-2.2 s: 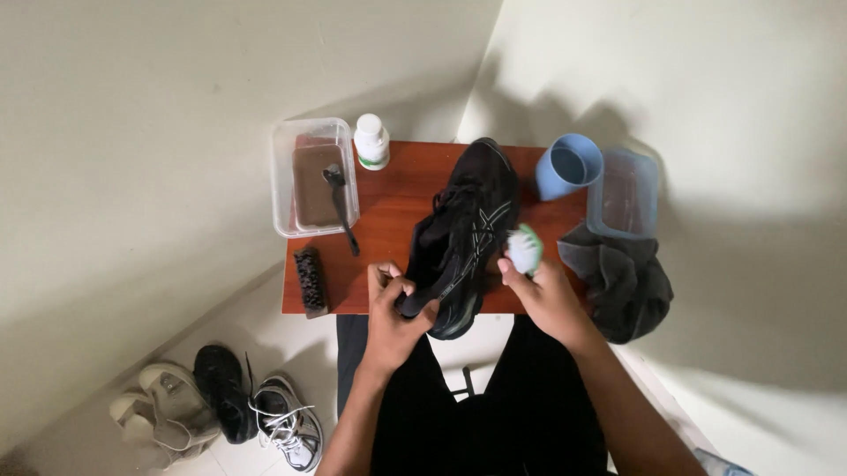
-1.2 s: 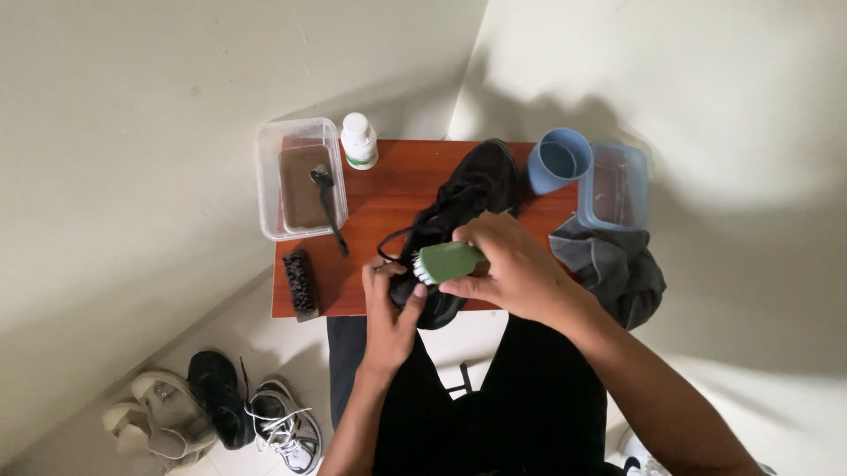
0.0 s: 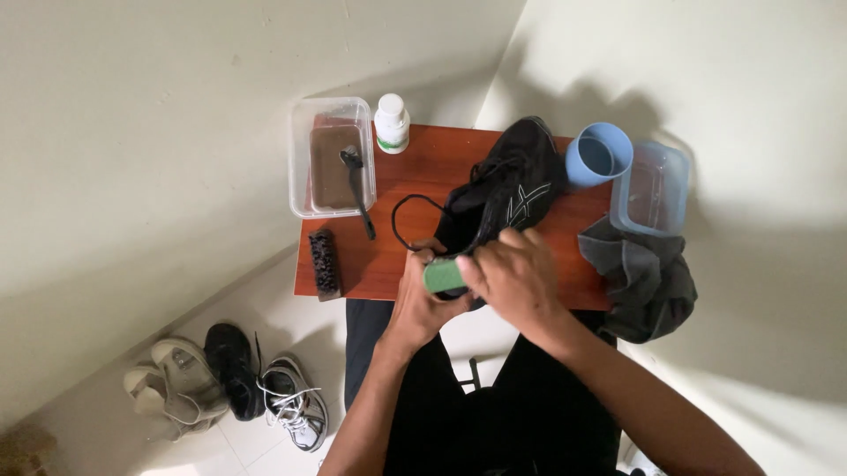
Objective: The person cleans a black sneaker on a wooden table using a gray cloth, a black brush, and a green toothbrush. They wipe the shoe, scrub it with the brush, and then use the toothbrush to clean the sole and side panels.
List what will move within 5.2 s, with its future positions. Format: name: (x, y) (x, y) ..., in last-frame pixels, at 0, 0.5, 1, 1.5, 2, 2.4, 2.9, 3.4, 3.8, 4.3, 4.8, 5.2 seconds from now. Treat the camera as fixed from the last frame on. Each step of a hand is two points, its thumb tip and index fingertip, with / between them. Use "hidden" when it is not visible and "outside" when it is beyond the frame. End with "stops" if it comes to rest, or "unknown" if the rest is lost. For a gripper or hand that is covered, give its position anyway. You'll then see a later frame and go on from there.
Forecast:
black sneaker with white stripes: (496, 209) (492, 214) (488, 217) (488, 225) (489, 219) (481, 207) (482, 206) stops
green scrub brush with white bristles: (450, 274) (494, 217) (461, 254) (492, 191) (469, 257) (459, 303) (476, 292) (491, 268) (478, 301) (502, 256) (487, 286) (488, 257)
left hand: (476, 299)/(436, 262) (473, 300)/(431, 258) (470, 299)/(424, 255) (472, 300)/(429, 259) (469, 304)/(422, 258) (475, 312)/(428, 258) (469, 317)/(432, 268) (469, 320)/(435, 271) (472, 323)/(440, 270) (470, 321)/(439, 271) (472, 319)/(443, 268) (473, 315)/(442, 272)
right hand: (459, 264)/(486, 272) (507, 203)/(535, 215) (471, 242)/(501, 252) (508, 176)/(538, 200) (483, 245)/(511, 253) (471, 290)/(497, 289) (487, 278)/(515, 275) (502, 249)/(533, 245) (481, 282)/(512, 275) (519, 238)/(548, 237) (495, 266)/(525, 262) (501, 239)/(525, 248)

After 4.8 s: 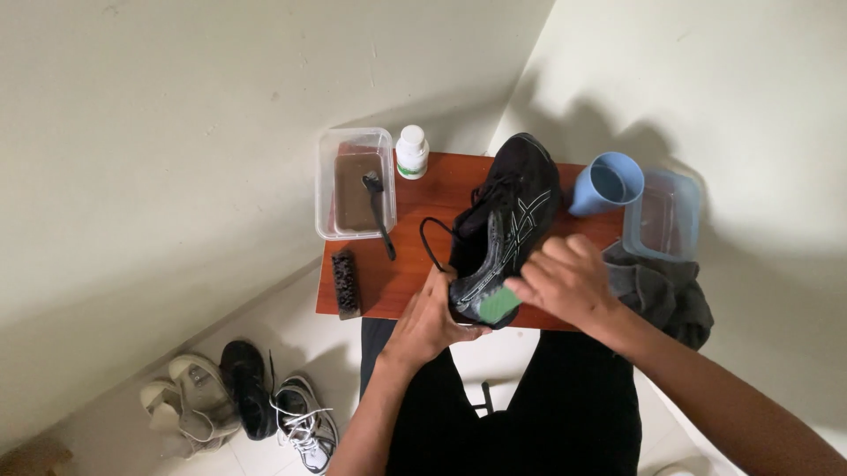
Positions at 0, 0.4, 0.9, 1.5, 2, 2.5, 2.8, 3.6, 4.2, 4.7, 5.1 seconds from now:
green scrub brush with white bristles: (502, 303) (502, 274) (500, 271) (519, 282) (519, 280) (511, 282) (513, 275) (519, 212) (506, 273) (497, 315) (506, 264)
right hand: (510, 283)/(539, 280) (515, 258)/(538, 267) (516, 252)/(538, 274) (530, 265)/(550, 281) (529, 267)/(558, 273) (524, 266)/(547, 271) (528, 258)/(547, 267) (539, 198)/(566, 214) (520, 259)/(543, 263) (499, 294)/(526, 280) (516, 250)/(545, 246)

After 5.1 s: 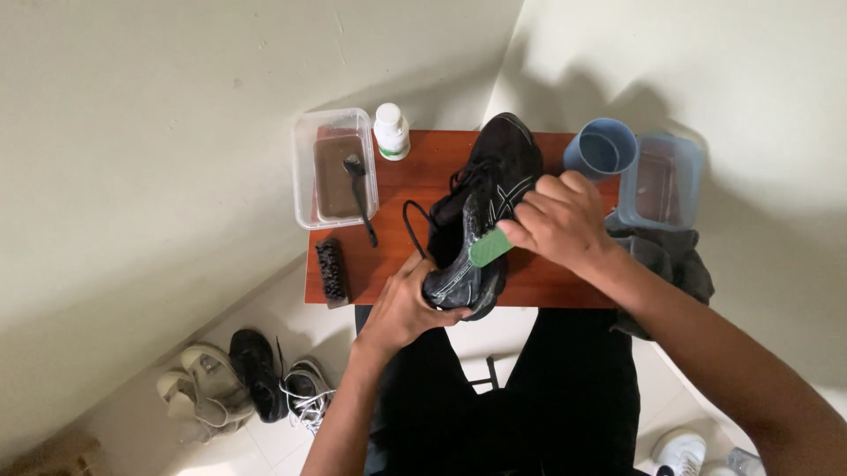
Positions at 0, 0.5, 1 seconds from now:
green scrub brush with white bristles: (492, 246) (452, 296) (484, 290)
right hand: (502, 231)/(533, 224) (465, 278)/(490, 278) (499, 270)/(521, 266)

